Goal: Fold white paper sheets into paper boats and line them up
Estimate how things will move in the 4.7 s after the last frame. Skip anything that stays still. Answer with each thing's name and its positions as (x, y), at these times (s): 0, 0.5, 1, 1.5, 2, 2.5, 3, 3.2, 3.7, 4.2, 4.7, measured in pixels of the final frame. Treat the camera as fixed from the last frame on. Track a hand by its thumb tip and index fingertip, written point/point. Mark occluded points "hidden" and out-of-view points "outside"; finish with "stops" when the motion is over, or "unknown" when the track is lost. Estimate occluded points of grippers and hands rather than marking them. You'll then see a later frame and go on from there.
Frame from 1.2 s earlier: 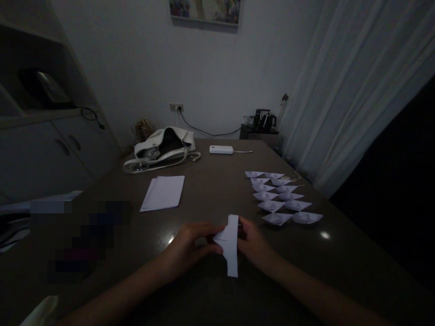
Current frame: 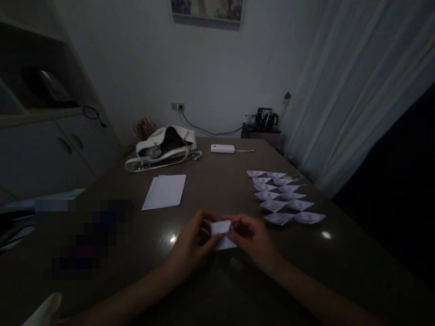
folded white paper boat: (222, 234) (226, 245) (226, 245) (221, 228) (219, 234) (219, 246) (219, 257) (219, 253) (220, 243) (224, 244) (221, 234)
left hand: (221, 233)/(219, 224) (217, 238)/(224, 231) (221, 238)/(223, 235) (222, 235)/(223, 222) (214, 236)/(223, 232) (208, 247)/(223, 245) (210, 259)/(227, 255) (219, 255)/(226, 254) (227, 243)/(221, 248) (223, 231)/(225, 234) (220, 225)/(216, 230)
right hand: (225, 232)/(227, 227) (223, 233)/(230, 240) (225, 235)/(222, 232) (226, 238)/(224, 228) (228, 241)/(231, 226) (229, 240)/(229, 239) (233, 242)/(232, 248) (229, 240)/(230, 244) (223, 241)/(224, 236) (229, 230)/(227, 227) (226, 228)/(227, 229)

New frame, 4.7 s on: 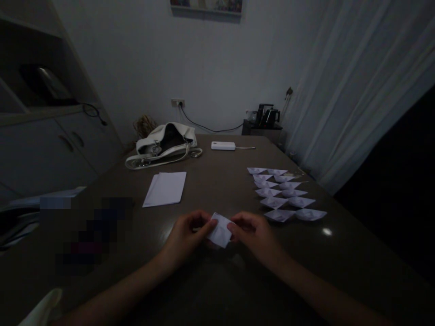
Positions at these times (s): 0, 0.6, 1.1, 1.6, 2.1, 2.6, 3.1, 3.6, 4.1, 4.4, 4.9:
folded white paper boat: (221, 231) (224, 243) (231, 242) (231, 239) (229, 237) (221, 225) (221, 227) (223, 224) (221, 228) (223, 231) (222, 232)
left hand: (220, 222)/(216, 227) (224, 230)/(219, 238) (231, 234)/(225, 251) (227, 231)/(222, 254) (237, 248)/(232, 267) (226, 226)/(223, 244) (214, 231)/(222, 218) (217, 235)/(223, 228) (218, 231)/(221, 231) (218, 235)/(220, 218) (217, 232)/(218, 228)
right hand: (226, 225)/(227, 226) (224, 230)/(224, 233) (231, 222)/(234, 232) (232, 219)/(236, 229) (232, 220)/(236, 231) (225, 225)/(233, 238) (229, 229)/(225, 223) (229, 235)/(224, 220) (228, 232)/(228, 230) (231, 228)/(232, 234) (228, 231)/(230, 234)

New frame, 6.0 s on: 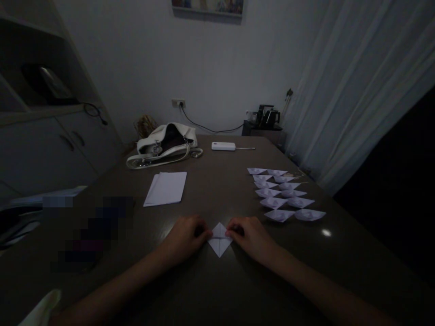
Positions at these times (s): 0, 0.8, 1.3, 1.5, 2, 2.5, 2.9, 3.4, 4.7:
left hand: (210, 232)/(206, 236) (209, 232)/(214, 232) (209, 236)/(219, 235) (207, 236)/(217, 238) (208, 234)/(218, 236) (214, 239)/(215, 244) (215, 237)/(218, 231) (212, 250)/(217, 252) (217, 250)/(218, 244)
right hand: (227, 233)/(225, 233) (234, 233)/(229, 230) (229, 239)/(218, 240) (224, 240)/(218, 243) (228, 246)/(218, 242) (236, 245)/(233, 251) (228, 236)/(227, 237) (230, 250)/(225, 254) (226, 245)/(225, 243)

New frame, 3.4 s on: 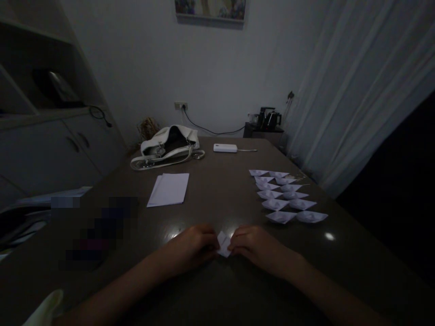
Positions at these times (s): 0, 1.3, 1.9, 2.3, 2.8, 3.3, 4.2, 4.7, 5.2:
folded white paper boat: (224, 244) (222, 241) (226, 245) (228, 244) (226, 228) (223, 238) (224, 237) (225, 233) (221, 231)
left hand: (214, 251)/(219, 252) (219, 250)/(220, 245) (224, 240)/(218, 254) (226, 238)/(217, 257) (221, 225)/(221, 246) (224, 234)/(220, 256) (227, 240)/(228, 227) (224, 230)/(226, 225) (226, 238)/(215, 228)
right hand: (232, 250)/(227, 255) (229, 246)/(227, 244) (223, 232)/(228, 247) (225, 228)/(237, 247) (224, 232)/(227, 247) (224, 244)/(231, 258) (222, 236)/(226, 235) (230, 230)/(227, 226) (222, 238)/(228, 232)

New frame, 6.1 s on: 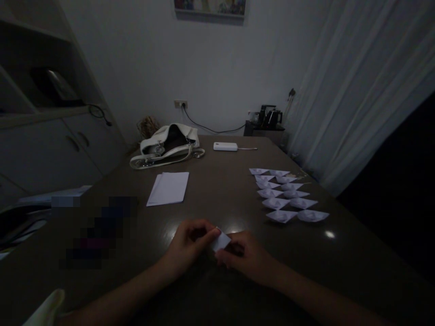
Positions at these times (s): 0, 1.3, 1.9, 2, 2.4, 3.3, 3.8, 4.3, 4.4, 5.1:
folded white paper boat: (220, 241) (223, 239) (220, 219) (220, 218) (220, 224) (217, 227) (222, 226) (224, 222) stops
left hand: (222, 230)/(217, 241) (223, 228)/(223, 233) (207, 209)/(203, 214) (204, 209)/(202, 213) (215, 221)/(217, 216) (221, 233)/(221, 230) (222, 226)/(219, 236) (218, 219)/(216, 236) (214, 216)/(214, 235) (215, 218)/(221, 232)
right hand: (216, 254)/(219, 263) (225, 232)/(226, 237) (235, 220)/(238, 221) (236, 219)/(239, 221) (236, 226)/(234, 225) (236, 225)/(239, 225) (228, 228)/(232, 234) (232, 220)/(233, 228) (239, 213)/(232, 228) (240, 211)/(234, 222)

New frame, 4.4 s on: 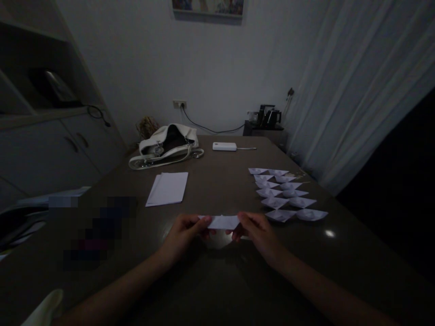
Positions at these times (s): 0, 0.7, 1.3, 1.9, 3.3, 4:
folded white paper boat: (224, 222) (224, 222) (223, 237) (222, 246) (224, 237) (222, 237)
left hand: (213, 216)/(213, 235) (214, 218)/(220, 232) (224, 235)/(223, 231) (226, 247)/(220, 241) (222, 233)/(223, 239) (220, 230)/(222, 242)
right hand: (238, 213)/(231, 227) (238, 210)/(233, 222) (224, 231)/(221, 222) (220, 244)/(220, 236) (225, 230)/(220, 241) (225, 232)/(223, 242)

